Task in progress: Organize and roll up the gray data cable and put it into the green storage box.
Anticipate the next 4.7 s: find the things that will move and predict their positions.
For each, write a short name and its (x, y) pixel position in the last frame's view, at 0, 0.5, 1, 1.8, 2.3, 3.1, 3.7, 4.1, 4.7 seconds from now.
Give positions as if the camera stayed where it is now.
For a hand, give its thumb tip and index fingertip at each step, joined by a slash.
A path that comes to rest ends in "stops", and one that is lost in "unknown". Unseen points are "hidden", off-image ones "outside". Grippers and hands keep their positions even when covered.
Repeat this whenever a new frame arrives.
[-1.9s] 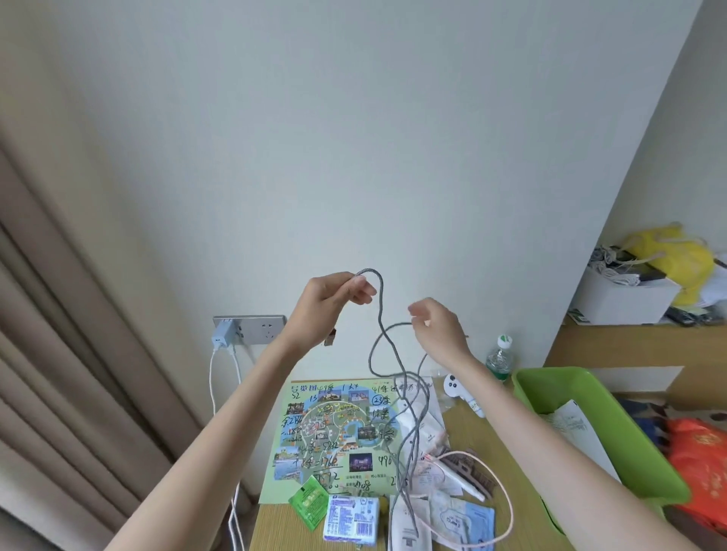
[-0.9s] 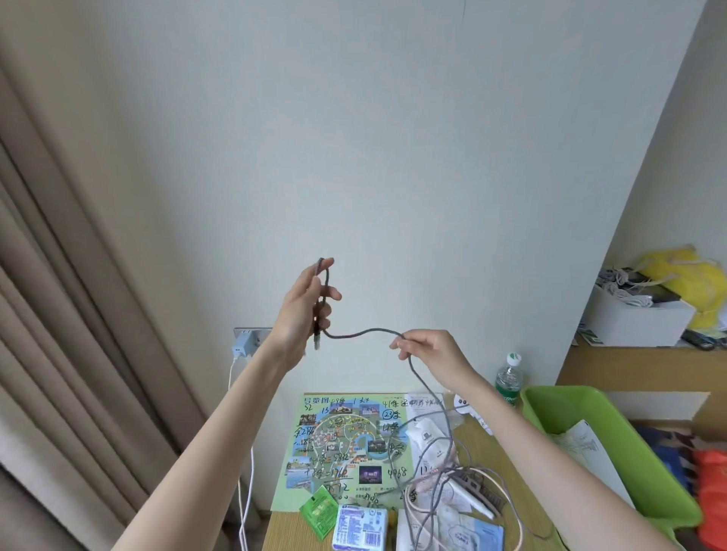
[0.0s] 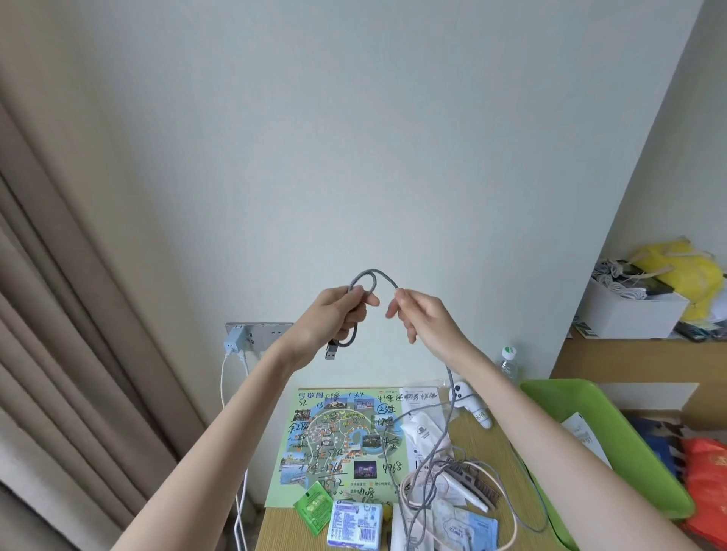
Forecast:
gray braided data cable: (366, 291) (376, 295) (334, 298) (390, 323) (372, 304) (377, 299) (322, 299) (368, 309) (389, 314)
left hand: (359, 285)/(376, 304) (372, 275)/(401, 286) (324, 264)/(333, 282) (402, 323)/(402, 333) (365, 291)/(385, 301) (377, 277)/(387, 292) (318, 279)/(327, 294) (367, 297)/(379, 308) (393, 307)/(398, 326)
right hand: (398, 291)/(391, 317) (390, 294)/(389, 329) (400, 333)/(411, 347) (396, 295)/(394, 300) (414, 301)/(409, 331) (388, 307)/(387, 338) (406, 326)/(407, 334) (405, 281)/(400, 290) (402, 290)/(401, 292)

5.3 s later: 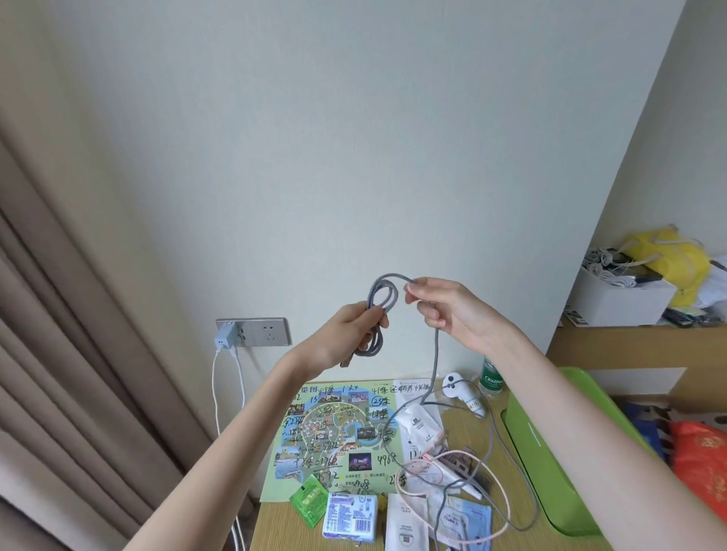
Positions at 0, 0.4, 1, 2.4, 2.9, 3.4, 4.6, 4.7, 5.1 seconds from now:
gray braided data cable: (376, 311) (376, 294) (370, 282) (398, 322) (388, 295) (396, 284) (393, 320) (398, 327) (405, 343)
left hand: (379, 306)/(384, 327) (373, 281)/(393, 286) (371, 271)/(384, 283) (405, 314)/(416, 327) (389, 284)/(400, 294) (399, 276)/(410, 286) (395, 309)/(400, 315) (402, 309)/(409, 321) (414, 326)/(419, 343)
right hand: (406, 288)/(406, 292) (400, 289)/(398, 300) (386, 305)/(384, 315) (409, 281)/(414, 286) (410, 286)/(409, 323) (401, 290)/(397, 326) (416, 287)/(413, 303) (413, 285)/(412, 301) (409, 293)/(410, 308)

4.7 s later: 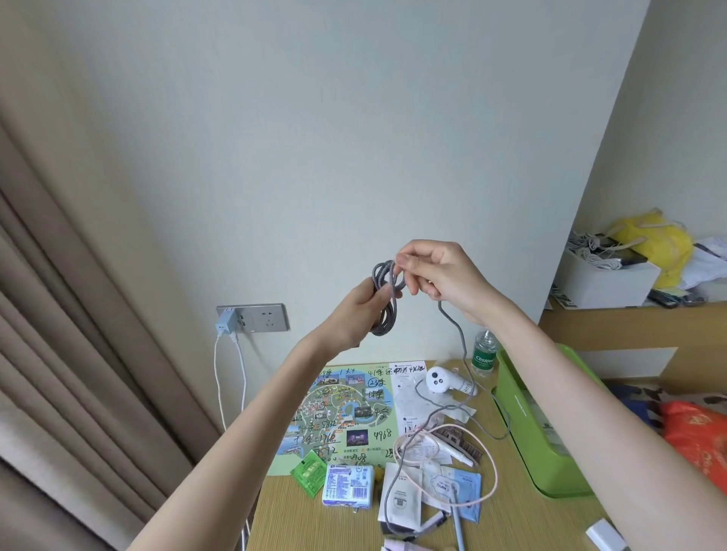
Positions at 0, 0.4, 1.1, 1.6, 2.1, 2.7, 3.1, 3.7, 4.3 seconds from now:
gray braided data cable: (385, 298) (392, 311) (368, 268) (376, 256) (305, 247) (362, 283) (374, 291) (375, 295) (368, 289)
left hand: (389, 281)/(397, 294) (399, 295)/(405, 312) (366, 256)/(390, 261) (381, 245)/(394, 256) (300, 231)/(314, 237) (372, 264)/(377, 277) (380, 289)/(385, 301) (385, 292)/(383, 308) (372, 276)/(381, 295)
right hand: (398, 258)/(398, 273) (394, 264)/(396, 279) (407, 253)/(404, 285) (383, 255)/(384, 295) (393, 298)/(407, 307) (383, 249)/(379, 260) (382, 259)/(379, 267) (386, 263)/(389, 272) (404, 264)/(401, 280)

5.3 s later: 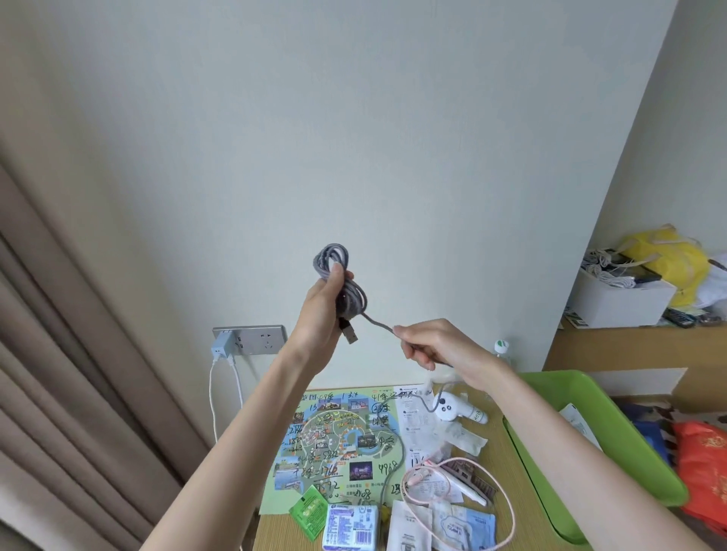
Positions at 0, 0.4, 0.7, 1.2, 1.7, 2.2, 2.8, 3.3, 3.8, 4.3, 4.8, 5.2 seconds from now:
gray braided data cable: (341, 283) (337, 299) (384, 325) (388, 314) (379, 291) (361, 276) (317, 289) (377, 321) (372, 302) (375, 284) (375, 284) (309, 273)
left hand: (340, 263)/(356, 282) (341, 287)/(346, 300) (386, 305)/(397, 322) (400, 298)/(404, 319) (385, 277)/(398, 290) (365, 260)/(377, 277) (323, 275)/(326, 289) (390, 307)/(388, 323) (377, 289)/(389, 301) (387, 275)/(393, 283) (386, 273)/(396, 278) (315, 252)/(325, 265)
right hand: (391, 329)/(407, 355) (409, 306)/(407, 320) (398, 284)/(396, 301) (419, 275)/(411, 310) (390, 290)/(389, 327) (383, 295)/(390, 335) (401, 299)/(396, 304) (381, 283)/(380, 284) (405, 281)/(400, 290) (388, 286)/(383, 289) (378, 286)/(371, 298) (382, 331)/(398, 357)

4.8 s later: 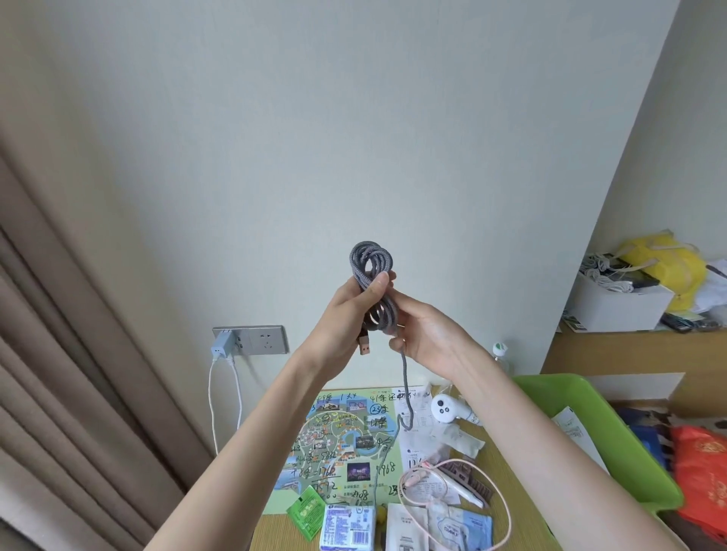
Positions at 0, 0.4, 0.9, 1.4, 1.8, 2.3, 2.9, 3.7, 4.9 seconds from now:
gray braided data cable: (375, 285) (310, 274) (324, 311) (383, 333) (376, 305) (366, 291) (316, 292) (349, 399) (339, 330)
left hand: (386, 274)/(396, 280) (316, 253)/(326, 267) (338, 300)/(326, 315) (399, 324)/(398, 335) (386, 294)/(379, 310) (377, 285)/(383, 290) (320, 277)/(329, 284) (375, 391)/(370, 397) (359, 322)/(357, 332)
right hand: (378, 287)/(371, 299) (381, 332)/(397, 358) (383, 285)/(380, 302) (379, 275)/(379, 286) (397, 290)/(394, 321) (377, 294)/(377, 322) (384, 322)/(407, 350) (346, 352)/(360, 348) (350, 331)/(365, 378)

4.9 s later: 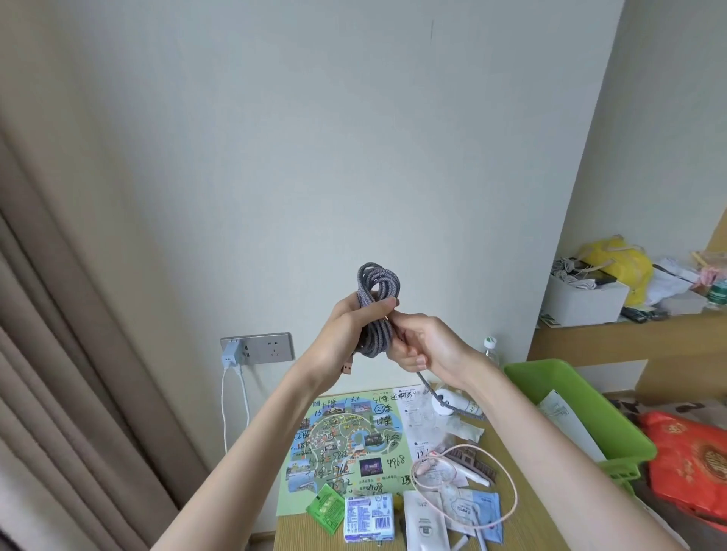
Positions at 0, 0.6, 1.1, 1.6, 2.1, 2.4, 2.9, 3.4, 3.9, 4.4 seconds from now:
gray braided data cable: (376, 309) (340, 307) (376, 333) (421, 346) (403, 297) (380, 300) (390, 309) (400, 304) (405, 305) (418, 313)
left hand: (395, 300)/(388, 313) (349, 287)/(347, 306) (396, 333)/(378, 337) (437, 375)/(422, 364) (427, 316)/(380, 295) (402, 307)/(366, 301) (405, 305)/(383, 309) (421, 315)/(386, 301) (432, 328)/(395, 299) (439, 326)/(412, 304)
right hand: (386, 310)/(402, 346) (391, 347)/(404, 359) (403, 314)/(414, 323) (402, 312)/(413, 321) (407, 317)/(411, 324) (411, 313)/(411, 310) (430, 293)/(423, 290) (414, 302)/(426, 305) (415, 311)/(422, 313) (426, 312)/(430, 314)

